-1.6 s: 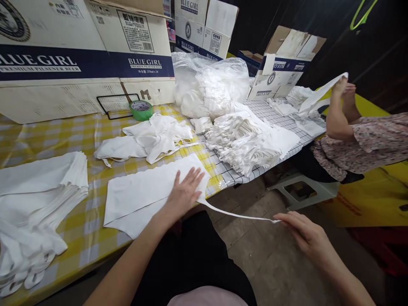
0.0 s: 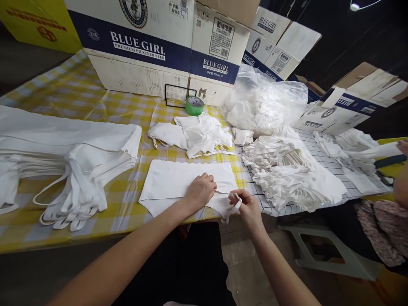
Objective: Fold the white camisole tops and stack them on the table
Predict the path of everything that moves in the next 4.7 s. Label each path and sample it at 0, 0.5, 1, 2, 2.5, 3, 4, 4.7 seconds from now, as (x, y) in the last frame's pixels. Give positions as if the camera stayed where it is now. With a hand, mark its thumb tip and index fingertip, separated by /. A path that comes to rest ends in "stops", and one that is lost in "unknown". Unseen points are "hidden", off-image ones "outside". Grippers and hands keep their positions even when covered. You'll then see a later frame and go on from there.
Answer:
left hand: (214, 189)/(215, 190) (214, 187)/(212, 190) (213, 187)/(213, 190) (166, 205)/(174, 188) (165, 206)/(174, 190) (164, 206)/(174, 190) (174, 232)/(183, 217) (173, 225)/(172, 232)
right hand: (231, 196)/(230, 195) (220, 187)/(215, 187) (222, 188)/(215, 190) (201, 245)/(198, 234) (185, 282)/(179, 296) outside (181, 239)/(178, 268) (177, 224)/(174, 229)

